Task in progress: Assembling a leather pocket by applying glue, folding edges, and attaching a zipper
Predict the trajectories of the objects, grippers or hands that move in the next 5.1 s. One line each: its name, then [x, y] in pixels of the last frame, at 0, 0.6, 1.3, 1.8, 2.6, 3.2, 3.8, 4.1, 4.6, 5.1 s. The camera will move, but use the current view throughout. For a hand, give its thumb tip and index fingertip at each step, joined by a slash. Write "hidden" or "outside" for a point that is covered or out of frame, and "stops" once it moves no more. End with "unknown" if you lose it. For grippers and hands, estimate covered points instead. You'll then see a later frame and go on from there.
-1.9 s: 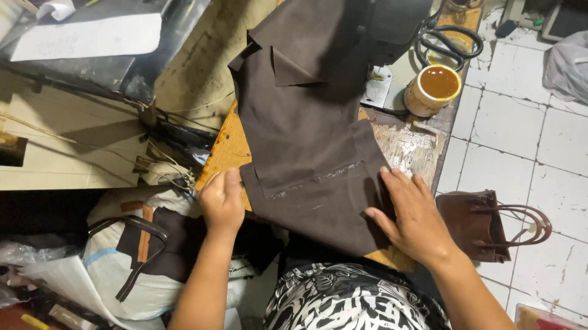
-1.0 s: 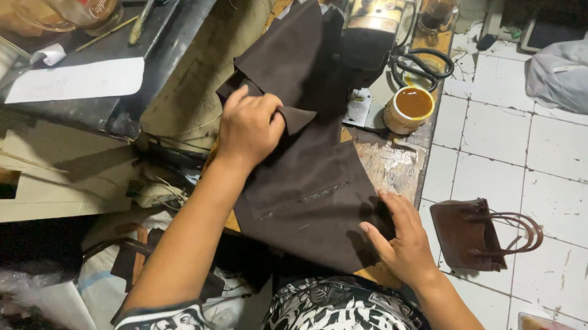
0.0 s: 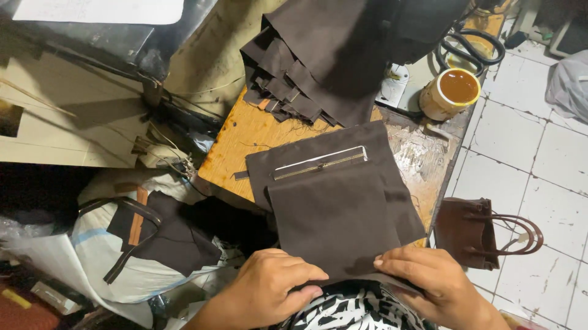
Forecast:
brown fabric pocket panel with zipper: [329, 197] [327, 193] [324, 199] [322, 208] [321, 196] [313, 191] [319, 196] [323, 196] [325, 195] [328, 197]
left hand: [320, 288]/[324, 275] [296, 235]/[298, 224] [263, 216]/[262, 215] [265, 170]/[275, 158] [303, 157]/[313, 138] [331, 198]/[322, 156] [334, 205]/[326, 163] [351, 213]/[351, 181] [350, 216]/[348, 185] [368, 264]/[360, 208]
right hand: [390, 287]/[379, 267] [384, 223]/[382, 212] [394, 211]/[393, 192] [387, 214]/[393, 196] [379, 213]/[380, 208] [353, 187]/[357, 185] [380, 194]/[386, 183] [382, 190]/[387, 186] [427, 183]/[429, 174] [423, 198]/[423, 185]

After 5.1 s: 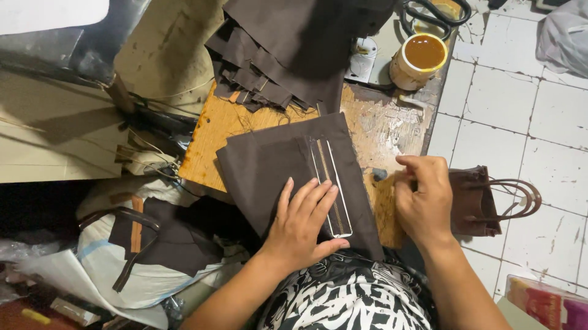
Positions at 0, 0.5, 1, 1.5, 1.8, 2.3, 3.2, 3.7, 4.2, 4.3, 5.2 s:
brown fabric pocket panel with zipper: [299, 182] [297, 182] [297, 182] [297, 182] [301, 182] [289, 224] [326, 201] [340, 208] [341, 211] [341, 211] [293, 239]
left hand: [351, 243]/[336, 189] [362, 214]/[357, 206] [328, 201]/[324, 199] [318, 215]/[309, 215] [327, 228]/[355, 204] [245, 217]/[279, 181] [286, 202]/[294, 178] [296, 233]/[304, 194] [297, 234]/[305, 202] [297, 236]/[304, 202] [270, 263]/[272, 224]
right hand: [401, 172]/[399, 159] [420, 186]/[366, 170] [423, 211]/[356, 178] [403, 194]/[394, 175] [406, 183]/[401, 174] [369, 193]/[380, 121] [369, 157]/[363, 175] [364, 154]/[379, 175] [363, 157]/[368, 178] [364, 157]/[368, 178] [354, 158]/[336, 149]

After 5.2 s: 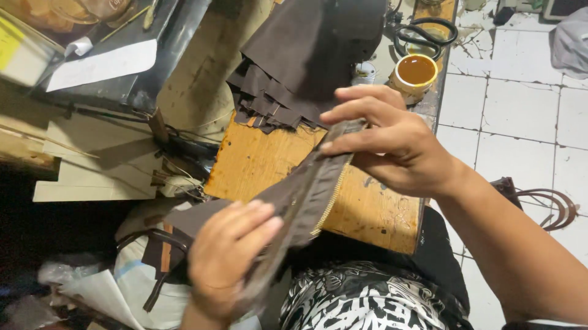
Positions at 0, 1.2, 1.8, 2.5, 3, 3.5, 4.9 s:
brown fabric pocket panel with zipper: [285, 211] [332, 192] [351, 192] [356, 192] [366, 185] [370, 176] [344, 178]
left hand: [278, 252]/[280, 220] [257, 209]/[242, 183] [275, 243]/[269, 232] [296, 253]/[294, 241] [292, 278]/[308, 190] [324, 169]/[332, 143] [287, 197]/[283, 186]
right hand: [343, 157]/[326, 149] [397, 240]/[419, 204] [427, 193]/[428, 175] [366, 261]/[377, 237] [345, 238]/[341, 233] [430, 154]/[434, 153] [418, 144]/[421, 138]

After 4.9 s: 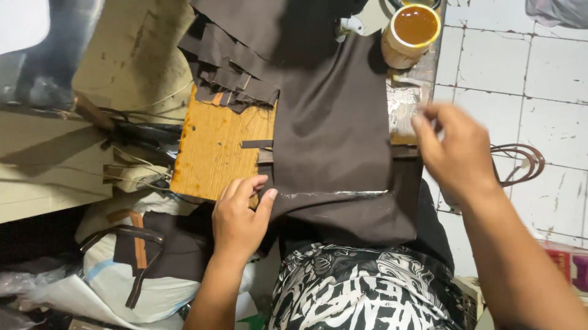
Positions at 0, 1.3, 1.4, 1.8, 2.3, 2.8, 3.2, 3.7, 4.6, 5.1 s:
left hand: [272, 192]/[266, 180] [367, 243]/[353, 193] [374, 243]/[363, 191] [378, 240]/[364, 189] [366, 238]/[350, 193] [314, 229]/[293, 194] [308, 226]/[282, 190] [337, 230]/[316, 193] [358, 240]/[338, 190] [338, 231]/[314, 191]
right hand: [418, 121]/[420, 113] [382, 181]/[394, 157] [382, 180]/[395, 158] [413, 176]/[423, 158] [381, 210]/[375, 192] [378, 208]/[375, 193] [376, 209]/[375, 193] [378, 213]/[370, 192] [364, 215]/[361, 190] [381, 211]/[388, 185]

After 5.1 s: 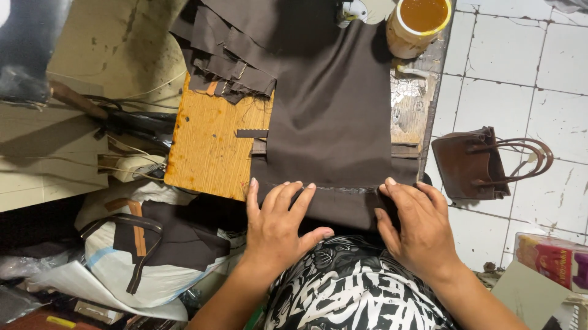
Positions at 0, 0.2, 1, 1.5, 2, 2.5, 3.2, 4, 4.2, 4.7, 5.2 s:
brown fabric pocket panel with zipper: [331, 158] [332, 157] [328, 157] [327, 160] [328, 159] [324, 164] [328, 198] [329, 185] stops
left hand: [334, 229]/[310, 188] [329, 227]/[302, 186] [230, 208]/[226, 212] [238, 206]/[229, 202] [331, 224]/[317, 189] [346, 231]/[328, 189] [280, 249]/[262, 202] [300, 213]/[297, 179] [310, 219]/[290, 176] [304, 200]/[289, 164] [312, 207]/[304, 174]
right hand: [380, 209]/[389, 183] [382, 209]/[390, 186] [428, 204]/[442, 185] [406, 145]/[412, 131] [373, 94]/[379, 99] [352, 159]/[351, 151] [372, 300]/[356, 294] [373, 209]/[378, 207] [374, 211]/[384, 215] [361, 199]/[366, 184] [384, 151]/[389, 139]

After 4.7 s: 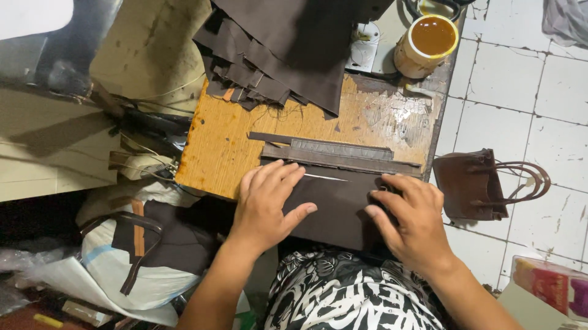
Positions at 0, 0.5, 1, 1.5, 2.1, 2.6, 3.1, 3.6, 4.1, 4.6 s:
small white glue applicator: [420, 90] [420, 90] [420, 90] [420, 90] [420, 90] [420, 90] [420, 90] [420, 89] [437, 124] [375, 173]
left hand: [313, 207]/[301, 171] [321, 214]/[314, 182] [319, 205]/[316, 195] [310, 241]/[308, 222] [297, 186]/[295, 163] [356, 249]/[344, 195] [341, 207]/[341, 183] [337, 209]/[342, 198] [340, 219]/[337, 193] [342, 222]/[333, 203]
right hand: [369, 210]/[374, 195] [391, 165]/[397, 153] [364, 203]/[363, 178] [376, 231]/[377, 228] [379, 185]/[384, 170] [376, 182]/[384, 166] [373, 202]/[376, 189] [423, 97]/[433, 87] [442, 129]/[447, 122] [381, 180]/[378, 172]

